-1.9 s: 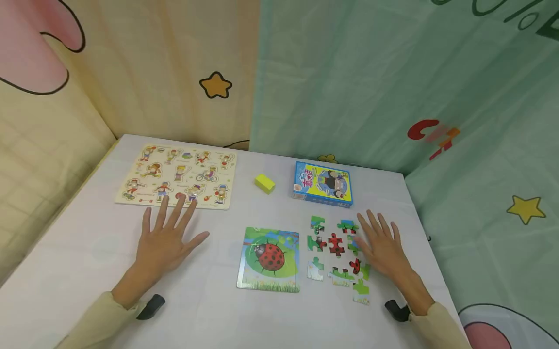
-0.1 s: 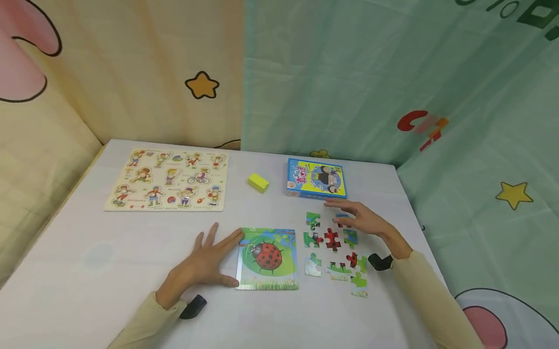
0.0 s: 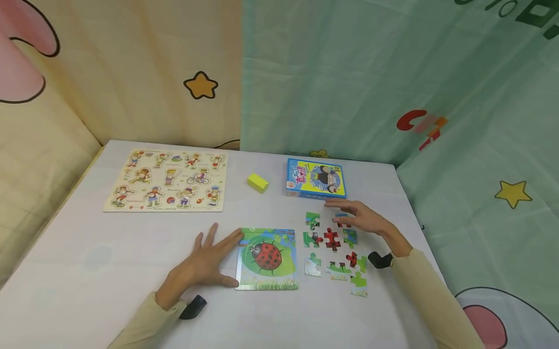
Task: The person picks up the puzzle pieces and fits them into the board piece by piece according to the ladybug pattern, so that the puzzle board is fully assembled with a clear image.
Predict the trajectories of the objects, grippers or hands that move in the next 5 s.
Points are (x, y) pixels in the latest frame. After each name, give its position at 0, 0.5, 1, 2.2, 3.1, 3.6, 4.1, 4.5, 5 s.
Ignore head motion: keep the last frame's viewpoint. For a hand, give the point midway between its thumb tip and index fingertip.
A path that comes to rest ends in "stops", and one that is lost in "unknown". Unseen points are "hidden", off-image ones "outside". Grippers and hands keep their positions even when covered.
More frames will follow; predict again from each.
green corner puzzle piece with antenna: (313, 220) (313, 220) (313, 220) (312, 221) (305, 221) (290, 228) (275, 238) (260, 243) (255, 244)
right hand: (329, 214) (322, 224) (315, 227) (311, 222) (304, 223) (290, 231) (276, 241) (264, 243) (257, 245)

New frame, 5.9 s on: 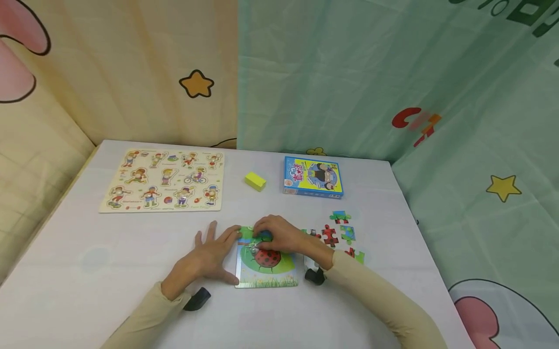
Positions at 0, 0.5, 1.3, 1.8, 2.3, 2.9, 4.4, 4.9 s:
right hand: (253, 244) (252, 245) (251, 243) (251, 243) (254, 242) (284, 229) (337, 218) (339, 218)

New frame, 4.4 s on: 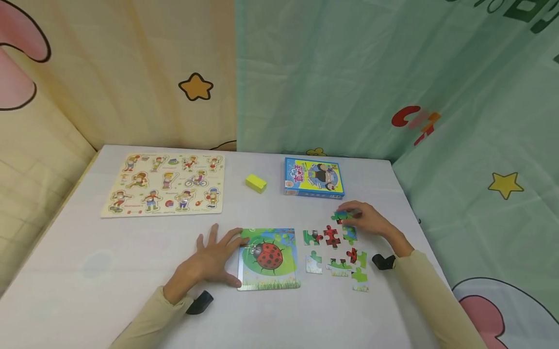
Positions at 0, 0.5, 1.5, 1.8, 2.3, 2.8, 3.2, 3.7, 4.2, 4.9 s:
green, blue and red edge puzzle piece: (341, 216) (342, 217) (342, 216) (342, 216) (327, 217) (301, 226) (286, 233) (273, 239) stops
right hand: (339, 218) (340, 218) (343, 219) (344, 218) (328, 218) (303, 226) (288, 232) (274, 237) (268, 241) (265, 245)

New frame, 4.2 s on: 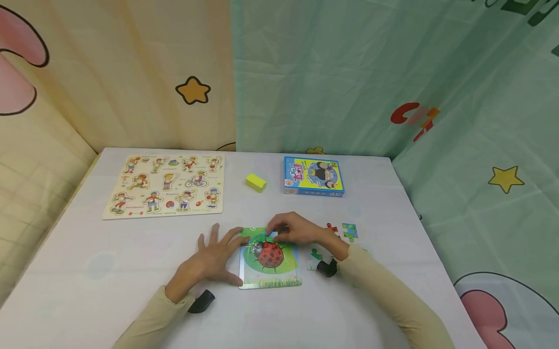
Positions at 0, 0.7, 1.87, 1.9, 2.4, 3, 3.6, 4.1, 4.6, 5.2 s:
right hand: (268, 240) (266, 244) (265, 244) (265, 244) (264, 244) (266, 243) (268, 245) (275, 242) (311, 233) (339, 231)

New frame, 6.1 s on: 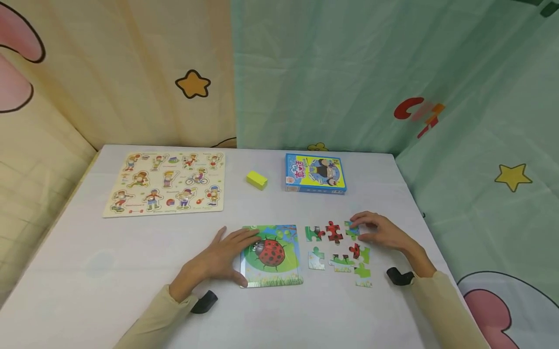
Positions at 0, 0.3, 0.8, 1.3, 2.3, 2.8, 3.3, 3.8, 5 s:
blue and green corner puzzle piece: (352, 229) (352, 229) (352, 229) (352, 227) (313, 232) (295, 236) (286, 236) stops
right hand: (353, 234) (352, 234) (352, 233) (352, 232) (312, 233) (298, 239) (290, 240) (286, 240) (285, 242)

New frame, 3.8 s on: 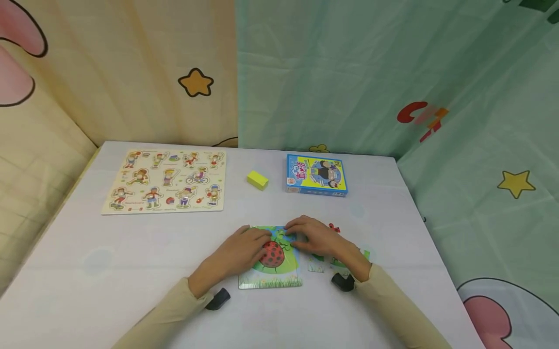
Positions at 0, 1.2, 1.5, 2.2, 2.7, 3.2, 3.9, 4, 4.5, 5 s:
left hand: (268, 247) (276, 258) (277, 257) (272, 245) (251, 238) (248, 237) (246, 245) stops
right hand: (286, 241) (285, 243) (285, 244) (284, 237) (286, 237) (293, 234) (313, 239) stops

